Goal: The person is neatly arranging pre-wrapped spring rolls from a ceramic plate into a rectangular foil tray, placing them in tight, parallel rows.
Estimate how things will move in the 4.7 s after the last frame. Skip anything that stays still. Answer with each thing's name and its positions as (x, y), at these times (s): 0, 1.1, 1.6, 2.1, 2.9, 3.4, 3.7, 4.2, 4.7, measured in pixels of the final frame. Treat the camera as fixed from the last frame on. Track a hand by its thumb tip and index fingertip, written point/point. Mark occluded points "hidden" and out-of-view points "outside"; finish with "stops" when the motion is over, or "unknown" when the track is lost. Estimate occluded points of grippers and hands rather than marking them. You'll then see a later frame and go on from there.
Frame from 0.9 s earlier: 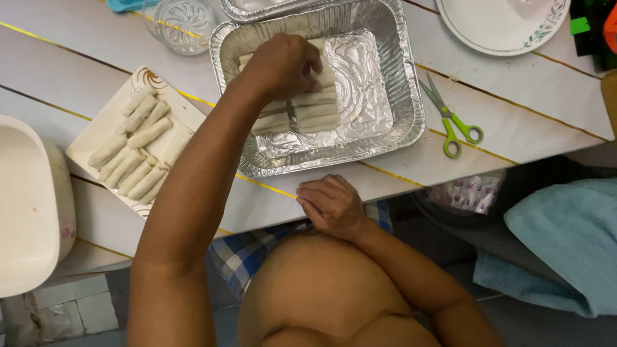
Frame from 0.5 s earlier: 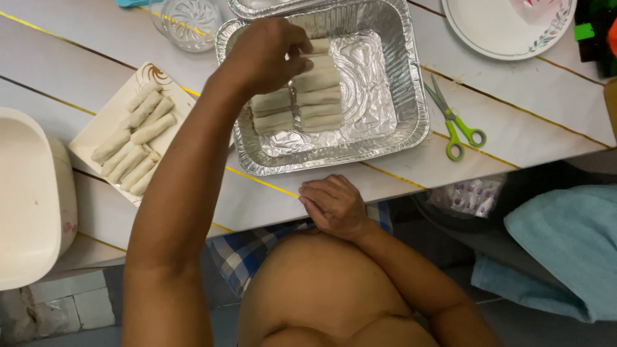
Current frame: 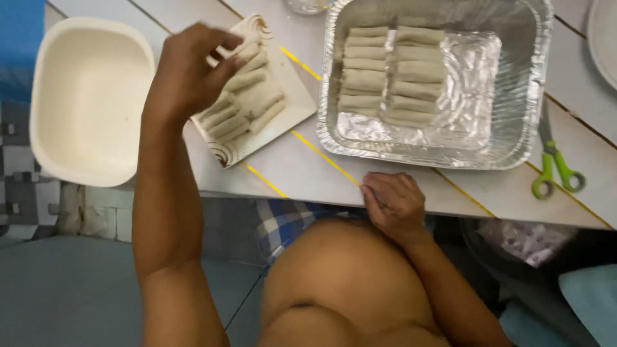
pale wrapped spring roll: (251, 95) hidden hidden (307, 71) (348, 149) (360, 189) (355, 191) (354, 195) (339, 156)
left hand: (241, 61)/(239, 43) (271, 116)/(264, 101) (267, 113)/(265, 101) (311, 74)/(305, 73) (345, 144)/(353, 139) (355, 192)/(362, 183) (350, 191)/(360, 187) (350, 194)/(358, 189) (337, 161)/(337, 154)
right hand: (364, 185)/(365, 181) (360, 186)/(361, 181) (365, 187)/(364, 182) (369, 185)/(367, 183) (374, 197)/(380, 184) (385, 188)/(390, 176) (399, 187)/(398, 174) (393, 188)/(402, 175) (520, 176)/(518, 165)

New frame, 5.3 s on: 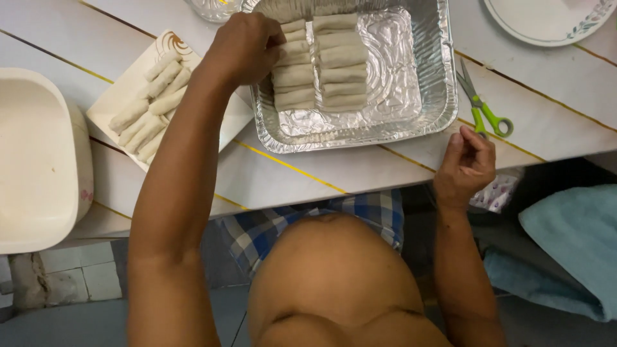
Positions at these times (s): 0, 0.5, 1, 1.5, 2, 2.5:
pale wrapped spring roll: (290, 78) (296, 25) (296, 24) (296, 24) (285, 27) (285, 27)
left hand: (277, 53)/(278, 49) (276, 48)/(284, 46) (281, 37)/(292, 38) (275, 32)/(284, 39) (199, 41)/(202, 28) (125, 119)/(126, 105)
right hand: (460, 135)/(465, 127) (451, 131)/(456, 123) (448, 131)/(452, 123) (448, 130)/(452, 124) (454, 132)/(454, 121) (446, 131)/(447, 122)

